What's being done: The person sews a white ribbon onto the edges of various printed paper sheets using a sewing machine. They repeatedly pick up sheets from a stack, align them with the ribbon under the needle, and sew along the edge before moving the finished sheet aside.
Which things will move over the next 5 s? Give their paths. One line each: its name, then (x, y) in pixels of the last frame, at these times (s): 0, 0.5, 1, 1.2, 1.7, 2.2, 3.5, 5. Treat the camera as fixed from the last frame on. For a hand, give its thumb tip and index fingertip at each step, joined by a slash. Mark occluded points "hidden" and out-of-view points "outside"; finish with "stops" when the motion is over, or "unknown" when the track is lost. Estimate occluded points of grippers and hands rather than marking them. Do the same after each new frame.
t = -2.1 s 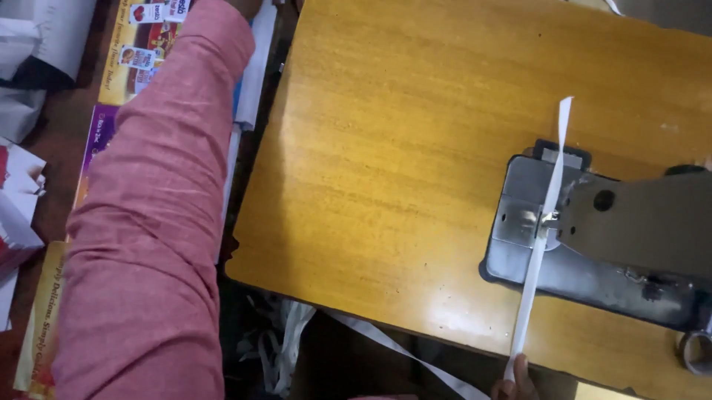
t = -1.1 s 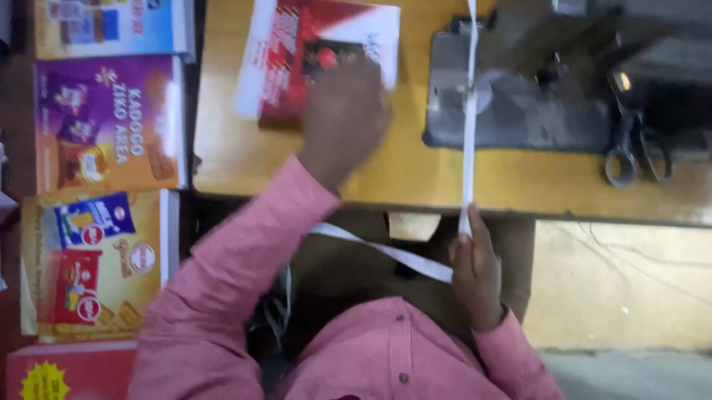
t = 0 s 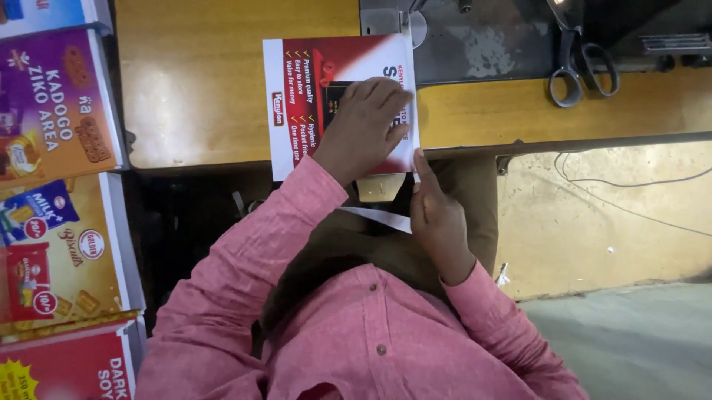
white ribbon: (415, 139) (416, 139) (412, 115) (412, 100) (406, 60) (408, 90) (415, 121) (416, 157)
red and white tomato paste sachet sheet: (339, 107) (339, 88) (336, 34) (334, 16) (327, 1) (313, 10) outside outside
blue and yellow Zesta jars sheet: (42, 10) (42, 10) hidden hidden hidden hidden (47, 9) (335, 119)
left hand: (411, 131)/(411, 101) (420, 133)/(413, 104) (401, 117)/(407, 107) (401, 102)/(406, 97) (394, 57)/(398, 57) (398, 68)/(400, 61) (81, 20)/(75, 18) (409, 126)/(407, 101)
right hand: (420, 191)/(420, 156) (419, 193)/(419, 159) (418, 159)/(415, 125) (418, 137)/(413, 106) (414, 94)/(406, 69) (420, 130)/(414, 105) (415, 200)/(418, 168) (420, 203)/(425, 169)

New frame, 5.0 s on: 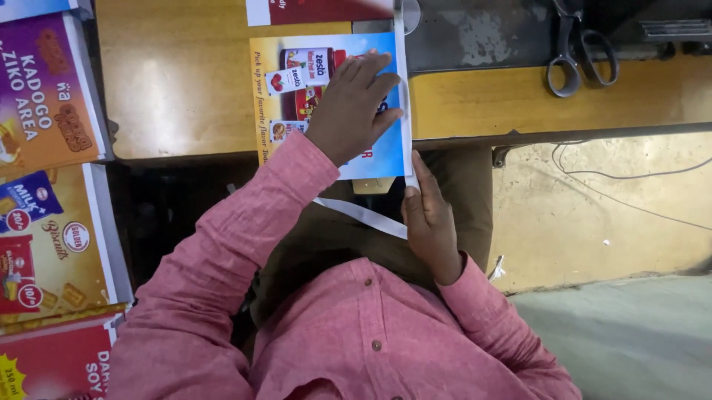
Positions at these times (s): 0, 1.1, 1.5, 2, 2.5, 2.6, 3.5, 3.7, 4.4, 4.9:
white ribbon: (407, 144) (406, 138) (407, 122) (403, 91) (400, 45) (399, 40) (406, 119) (404, 121) (404, 113) (403, 108)
blue and yellow Zesta jars sheet: (328, 107) (325, 95) (325, 62) (321, 14) outside outside (314, 13) (314, 15) outside outside
left hand: (401, 112)/(398, 86) (411, 121)/(404, 89) (407, 101)/(402, 75) (395, 96)/(398, 89) (395, 50)/(388, 45) (394, 44)/(391, 35) (413, 85)/(404, 63) (413, 88)/(404, 65) (410, 127)/(403, 104) (412, 115)/(407, 84)
right hand: (411, 191)/(416, 157) (408, 190)/(408, 157) (410, 172)/(410, 136) (410, 135)/(406, 102) (406, 82)/(400, 55) (406, 74)/(400, 48) (419, 181)/(414, 143) (417, 186)/(407, 147) (406, 184)/(407, 152) (409, 179)/(409, 147)

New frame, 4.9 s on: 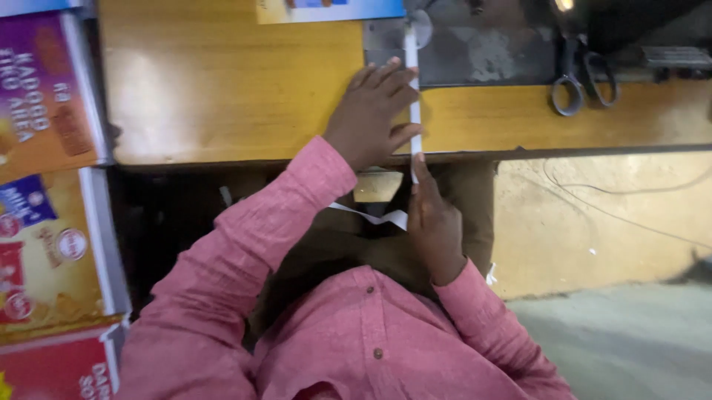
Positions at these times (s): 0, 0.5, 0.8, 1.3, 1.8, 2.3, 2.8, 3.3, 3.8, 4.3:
white ribbon: (415, 122) (413, 117) (408, 116) (408, 121) (412, 123) (409, 140) (423, 154) (419, 144) stops
purple and orange Kadogo sheet: (31, 94) outside outside outside outside (303, 133) (345, 120) (344, 113) (343, 106) (346, 101)
left hand: (423, 129)/(419, 99) (123, 65)/(83, 45) (99, 125)/(62, 110) (90, 114)/(67, 112) (1, 86)/(17, 112) (365, 141)/(369, 139) (417, 136)/(402, 130) (410, 125)/(422, 93) (414, 112)/(416, 79) (425, 124)/(415, 89)

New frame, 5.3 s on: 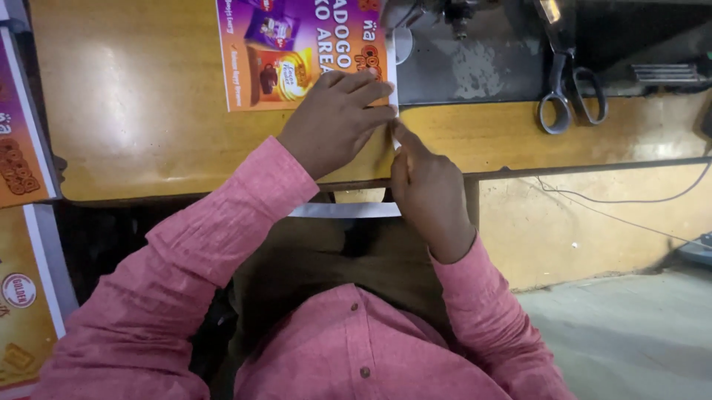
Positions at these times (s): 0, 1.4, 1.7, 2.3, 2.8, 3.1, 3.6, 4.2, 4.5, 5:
white ribbon: (394, 111) (396, 172) (394, 166) (396, 149) (390, 153) (385, 156) (394, 172) (404, 217) (398, 183) (398, 178)
purple and orange Kadogo sheet: (306, 39) (300, 36) (301, 46) (301, 20) stops
golden biscuits sheet: (17, 294) (17, 294) (17, 294) (17, 294) outside outside (274, 136) (317, 137) stops
left hand: (378, 123)/(388, 120) (399, 130)/(396, 110) (403, 140)/(396, 112) (376, 210)/(377, 189) (86, 294)/(30, 288) (22, 297)/outside (343, 151)/(345, 140) (389, 159)/(389, 152) (387, 158)/(388, 133) (398, 154)/(396, 120)
right hand: (402, 153)/(395, 121) (399, 216)/(407, 178) (399, 229)/(400, 192) (398, 224)/(394, 192) (390, 229)/(393, 194) (387, 234)/(388, 197) (403, 237)/(408, 199) (407, 234)/(405, 200) (400, 239)/(400, 200) (399, 238)/(395, 199)

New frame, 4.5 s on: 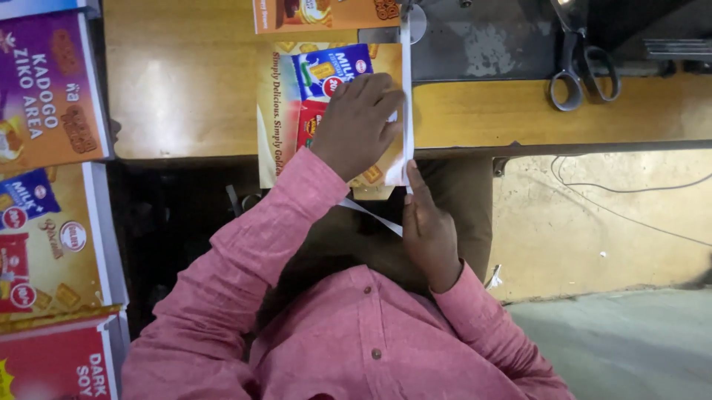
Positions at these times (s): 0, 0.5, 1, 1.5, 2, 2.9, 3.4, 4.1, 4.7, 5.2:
white ribbon: (408, 144) (409, 141) (409, 133) (408, 112) (404, 91) (403, 69) (410, 68) (407, 118) (407, 112) (410, 119)
golden biscuits sheet: (332, 114) (332, 112) (332, 98) (330, 60) (328, 44) (325, 1) outside (328, 3) stops
left hand: (399, 126)/(401, 102) (410, 121)/(409, 90) (417, 118)/(407, 84) (405, 116)/(407, 98) (396, 99)/(406, 86) (390, 57)/(398, 58) (392, 55)/(405, 47) (415, 99)/(406, 83) (419, 126)/(409, 101) (406, 130)/(409, 99)
right hand: (410, 199)/(411, 161) (409, 198)/(406, 159) (409, 189)/(405, 148) (408, 167)/(406, 128) (403, 140)/(398, 107) (408, 85)/(402, 63) (413, 88)/(411, 57) (413, 180)/(412, 141) (406, 178)/(401, 138) (419, 179)/(420, 146)

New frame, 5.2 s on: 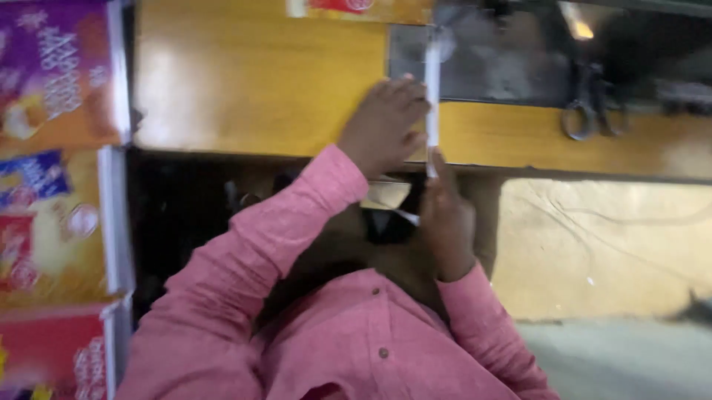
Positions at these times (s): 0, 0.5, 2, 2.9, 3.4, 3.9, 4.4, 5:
white ribbon: (432, 128) (424, 136) (432, 150) (432, 154) (432, 154) (431, 149) stops
red soy sauce sheet: (56, 358) outside (360, 119) (362, 110) (364, 103) (361, 100) (360, 100) (362, 83)
left hand: (427, 137)/(433, 108) (127, 311)/(47, 293) (409, 201)/(409, 139) (412, 188)/(414, 141) (415, 193)/(416, 135) (423, 141)/(422, 102) (422, 133)/(428, 90) (436, 133)/(431, 94)

